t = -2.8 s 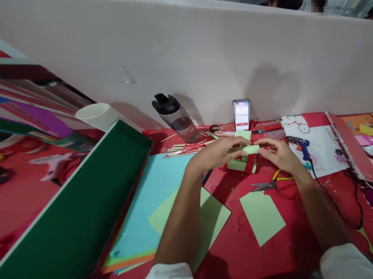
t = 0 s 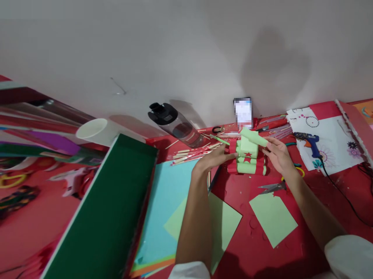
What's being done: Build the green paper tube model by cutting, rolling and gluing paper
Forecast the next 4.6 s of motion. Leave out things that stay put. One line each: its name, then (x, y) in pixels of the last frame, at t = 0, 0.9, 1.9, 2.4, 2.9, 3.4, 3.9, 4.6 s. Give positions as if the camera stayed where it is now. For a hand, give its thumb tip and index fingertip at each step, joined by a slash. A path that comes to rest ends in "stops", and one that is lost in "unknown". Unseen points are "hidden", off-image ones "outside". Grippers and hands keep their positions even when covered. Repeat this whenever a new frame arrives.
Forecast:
rolled green paper tube: (254, 137) (248, 146) (248, 148) (249, 148) (248, 149) (248, 148) (248, 148) (249, 138)
right hand: (266, 143)/(265, 139) (264, 151)/(263, 145) (263, 153)/(262, 148) (263, 154)/(262, 149) (263, 154)/(262, 149) (263, 154)/(262, 148) (263, 154)/(261, 148) (263, 151)/(263, 131)

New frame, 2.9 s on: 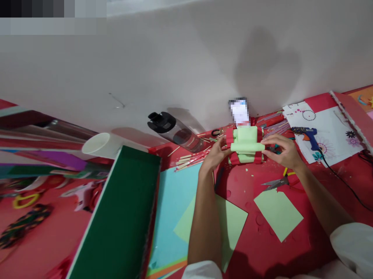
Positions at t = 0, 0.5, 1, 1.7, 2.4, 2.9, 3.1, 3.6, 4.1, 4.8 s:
rolled green paper tube: (248, 147) (248, 147) (247, 147) (248, 137) (248, 138) (248, 137) (248, 137) (246, 137) (244, 136) (243, 139)
left hand: (238, 149)/(234, 138) (238, 149)/(234, 137) (238, 148)/(234, 138) (239, 152)/(233, 147) (240, 139)/(244, 137) (237, 139)/(241, 136) (233, 138)/(236, 132) (227, 136)/(229, 132) (234, 144)/(235, 141) (234, 146)/(237, 139)
right hand: (262, 151)/(261, 146) (262, 150)/(260, 146) (262, 151)/(259, 146) (263, 148)/(261, 128) (258, 138)/(253, 138) (259, 137)/(255, 135) (259, 137)/(255, 131) (261, 136)/(258, 130) (260, 143)/(255, 133) (254, 153)/(249, 139)

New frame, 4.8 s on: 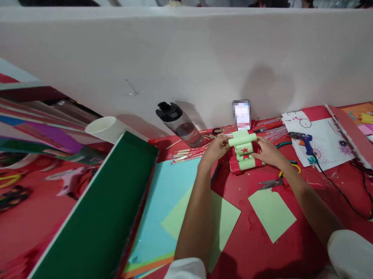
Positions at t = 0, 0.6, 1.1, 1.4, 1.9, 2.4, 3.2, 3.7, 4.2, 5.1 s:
rolled green paper tube: (242, 139) (243, 139) (243, 140) (243, 141) (242, 139) (242, 138) (242, 116) (244, 127) (239, 134) (238, 136)
green and red paper tube model: (245, 155) (245, 155) (246, 156) (246, 156) (246, 155) (245, 153) (243, 137) (241, 143) (239, 148) (238, 147)
left hand: (233, 145)/(236, 139) (229, 144)/(233, 137) (235, 142)/(235, 142) (234, 142)/(235, 142) (223, 135)/(223, 137) (233, 145)/(229, 149) (237, 139)/(233, 131) (231, 135)/(231, 130) (226, 150)/(220, 145) (220, 142)/(222, 133)
right hand: (252, 153)/(248, 140) (253, 153)/(250, 138) (254, 140)/(248, 136) (254, 140)/(248, 137) (259, 139)/(256, 128) (257, 146)/(255, 135) (256, 141)/(260, 130) (254, 158)/(257, 156) (258, 147)/(257, 137) (252, 155)/(254, 148)

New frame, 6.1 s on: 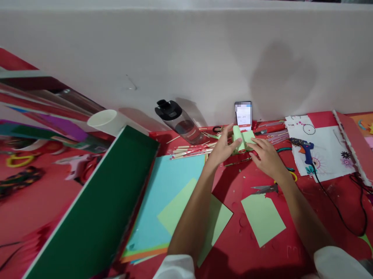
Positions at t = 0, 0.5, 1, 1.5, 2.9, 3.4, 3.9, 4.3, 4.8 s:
small cut green paper piece: (263, 219) (263, 219) (263, 219) (263, 219) (263, 219) (266, 215) (250, 210) (239, 198) (254, 172)
left hand: (241, 138)/(236, 124) (237, 135)/(236, 125) (240, 136)/(237, 124) (238, 134)/(233, 121) (247, 199)/(246, 192) (247, 200)/(248, 193) (237, 191)/(239, 190) (229, 177)/(229, 181) (237, 168)/(236, 166)
right hand: (252, 152)/(246, 144) (248, 155)/(239, 142) (246, 157)/(240, 138) (249, 155)/(243, 138) (265, 193)/(261, 184) (265, 195)/(261, 184) (265, 196)/(260, 184) (261, 185)/(256, 181) (258, 163)/(265, 166)

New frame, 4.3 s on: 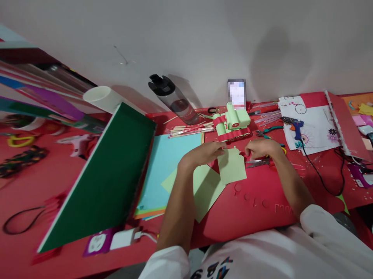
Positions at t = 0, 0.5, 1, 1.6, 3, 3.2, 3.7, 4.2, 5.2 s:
small cut green paper piece: (231, 166) (245, 143) (258, 137) (258, 137) (258, 136) (258, 136) (258, 137) (256, 138) (259, 139)
left hand: (224, 152)/(224, 155) (230, 143)/(230, 142) (248, 163)/(247, 164) (248, 163)/(247, 164) (247, 160)/(247, 164) (246, 160)/(246, 163) (248, 161)/(246, 164) (246, 160)/(247, 161) (245, 165)/(247, 167)
right hand: (253, 160)/(249, 157) (249, 138)/(256, 141) (260, 132)/(266, 134) (260, 132)/(267, 134) (260, 133)/(269, 133) (260, 132)/(268, 134) (259, 134)/(267, 135) (259, 135)/(264, 136) (262, 136)/(268, 137)

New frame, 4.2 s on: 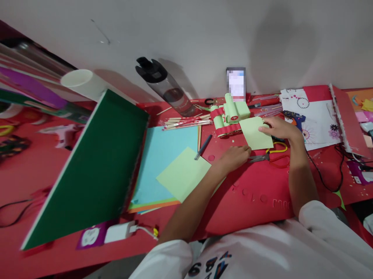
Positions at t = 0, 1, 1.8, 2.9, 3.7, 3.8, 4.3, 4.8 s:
small cut green paper piece: (256, 133) (259, 134) (260, 152) (266, 157) stops
large light green paper sheet: (188, 176) (188, 176) (198, 186) (214, 185) (251, 150) (251, 145) (232, 134) (237, 128)
left hand: (245, 155)/(246, 156) (244, 160)/(246, 162) (200, 170)/(213, 161) (204, 160)/(204, 159) (217, 124)/(221, 115) (211, 113)/(225, 107) (224, 120)/(224, 115) (228, 117)/(226, 108)
right hand: (259, 129)/(264, 131) (262, 131)/(268, 132) (255, 140)/(253, 139) (257, 138)/(254, 135) (251, 124)/(242, 121) (253, 123)/(245, 119) (248, 126)/(242, 107) (251, 117)/(249, 107)

